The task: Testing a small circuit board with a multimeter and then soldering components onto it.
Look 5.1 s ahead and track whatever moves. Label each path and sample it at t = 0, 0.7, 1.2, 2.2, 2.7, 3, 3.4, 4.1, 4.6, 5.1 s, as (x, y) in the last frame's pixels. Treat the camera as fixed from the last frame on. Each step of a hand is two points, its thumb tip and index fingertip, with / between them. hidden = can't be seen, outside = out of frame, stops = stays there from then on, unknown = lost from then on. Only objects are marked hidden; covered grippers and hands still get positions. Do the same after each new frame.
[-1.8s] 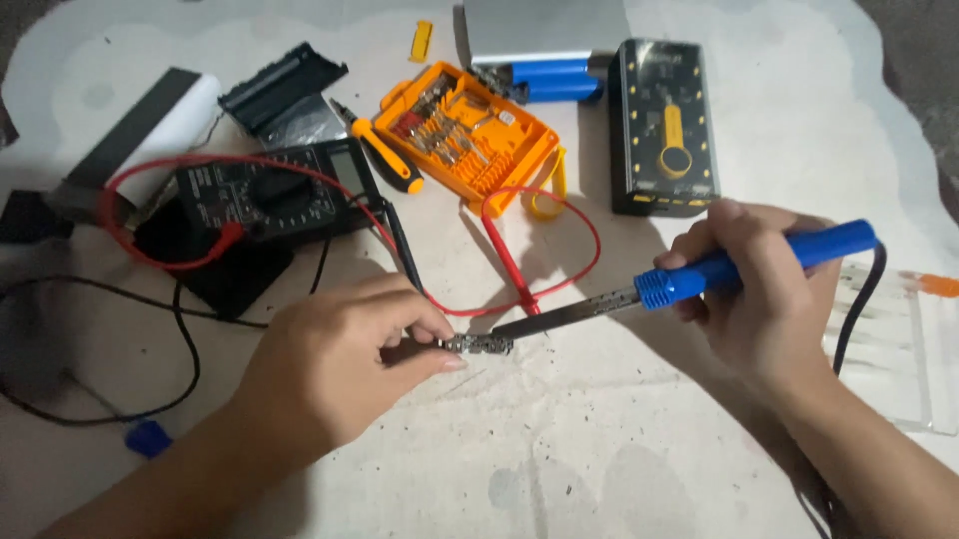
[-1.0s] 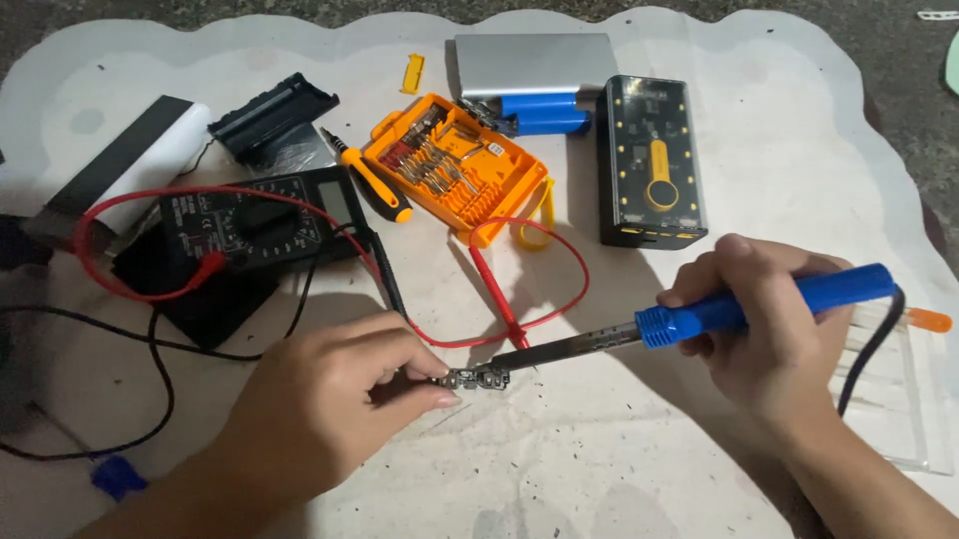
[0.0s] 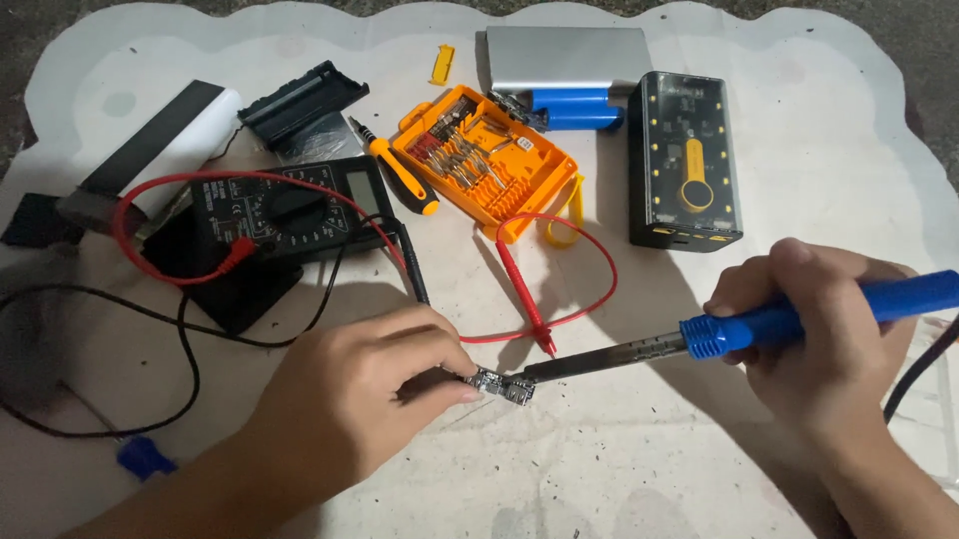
right hand: (779, 251)/(728, 305) (747, 273)/(747, 288) (779, 254)/(727, 302) (778, 251)/(728, 303) (782, 249)/(727, 302) (780, 251)/(723, 303) (776, 249)/(725, 306) (775, 252)/(723, 308) (755, 305)/(725, 305) (777, 251)/(725, 298)

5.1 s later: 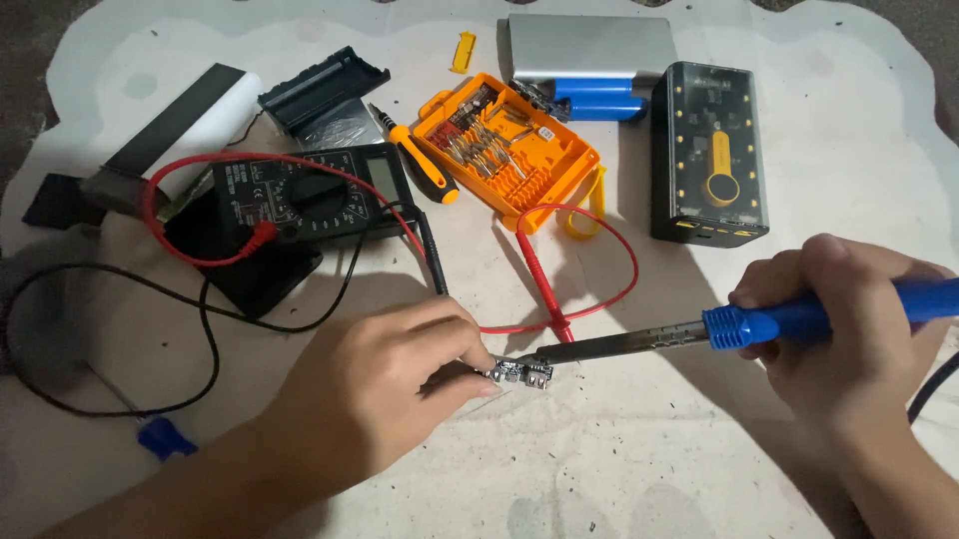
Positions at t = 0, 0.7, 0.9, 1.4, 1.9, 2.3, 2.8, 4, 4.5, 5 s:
small circuit board: (517, 371) (518, 373) (518, 374) (516, 372) (516, 371) (516, 372) (516, 372) (507, 369) (499, 386) (502, 382)
left hand: (492, 383)/(473, 376) (491, 381)/(474, 375) (493, 383)/(475, 376) (492, 382)/(474, 374) (492, 384)/(475, 374) (493, 383)/(476, 374) (492, 384)/(475, 375) (482, 384)/(481, 367) (482, 412)/(491, 360) (487, 391)/(481, 379)
right hand: (809, 246)/(752, 294) (800, 250)/(747, 296) (801, 248)/(747, 299) (798, 252)/(747, 300) (806, 246)/(753, 300) (805, 246)/(749, 297) (800, 249)/(748, 303) (809, 245)/(756, 299) (817, 247)/(792, 313) (837, 240)/(822, 321)

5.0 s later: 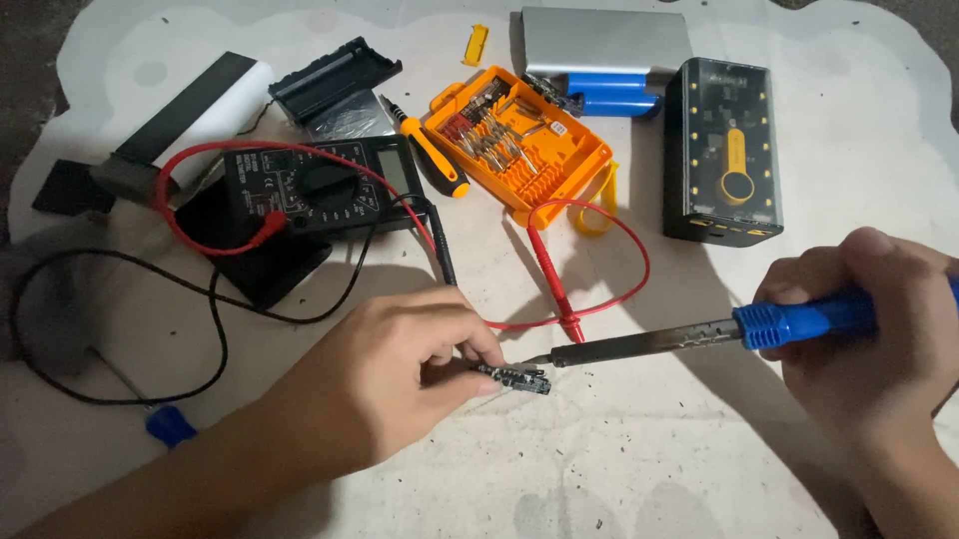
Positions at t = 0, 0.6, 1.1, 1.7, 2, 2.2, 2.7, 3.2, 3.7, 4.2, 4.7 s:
blue-handled soldering iron: (781, 322) (757, 331) (758, 336) (762, 340) (764, 343) (762, 348) (763, 348) (763, 346) (762, 347) (763, 349) (776, 351)
right hand: (857, 241)/(839, 322) (823, 252)/(772, 325) (766, 298)/(814, 275) (765, 319)/(804, 313) (773, 328)/(775, 322) (783, 296)/(786, 310) (775, 305)/(810, 285) (779, 306)/(779, 318) (775, 297)/(795, 309) (802, 285)/(780, 326) (779, 331)/(800, 322)

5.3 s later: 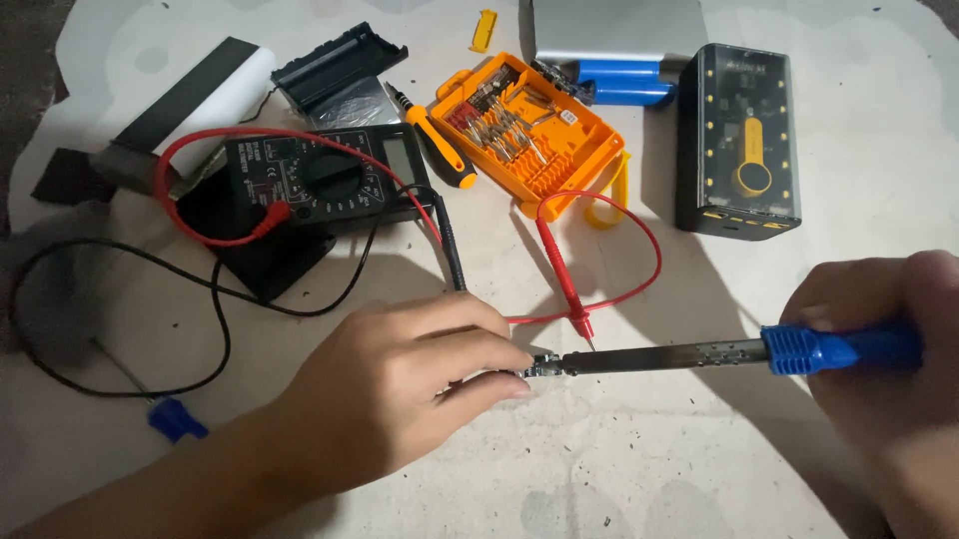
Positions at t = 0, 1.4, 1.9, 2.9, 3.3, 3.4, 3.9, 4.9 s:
right hand: (782, 314)/(841, 323) (786, 322)/(849, 326) (796, 325)/(841, 327) (803, 317)/(833, 326) (896, 269)/(826, 337) (846, 291)/(874, 302) (918, 282)/(872, 305) (897, 283)/(880, 293)

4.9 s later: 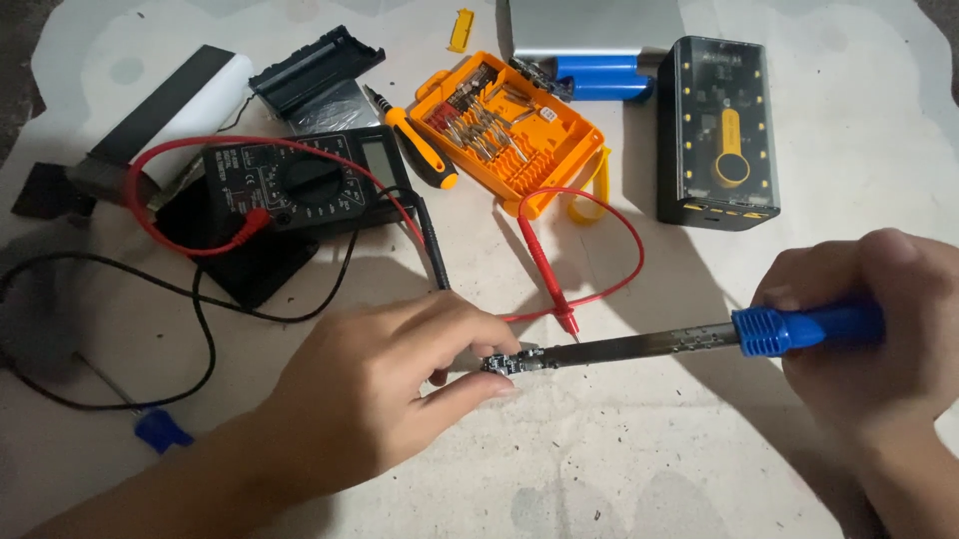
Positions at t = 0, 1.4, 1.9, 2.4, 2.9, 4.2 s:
left hand: (513, 382)/(504, 356) (505, 374)/(502, 352) (508, 377)/(502, 352) (508, 378)/(502, 352) (507, 379)/(501, 348) (496, 368)/(503, 353)
right hand: (872, 267)/(856, 278) (788, 287)/(883, 249) (867, 257)/(819, 300) (842, 269)/(837, 286) (802, 281)/(841, 274) (781, 297)/(816, 292)

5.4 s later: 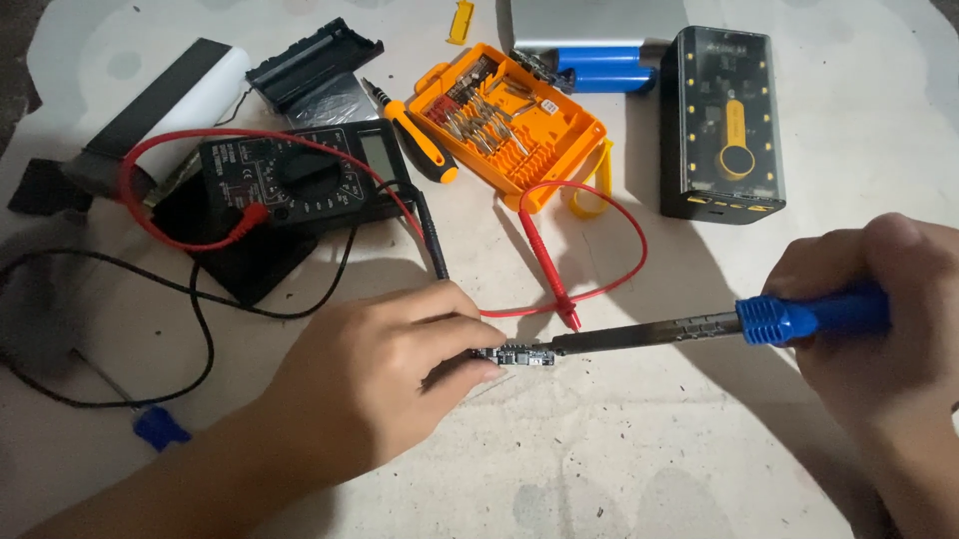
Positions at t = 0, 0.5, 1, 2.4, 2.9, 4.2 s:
blue-handled soldering iron: (779, 319) (777, 317) (779, 319) (787, 315) (800, 302) (799, 297)
right hand: (790, 274)/(805, 290) (775, 276)/(850, 238) (783, 290)/(806, 291) (866, 227)/(807, 291) (819, 235)/(844, 249) (881, 211)/(823, 287)

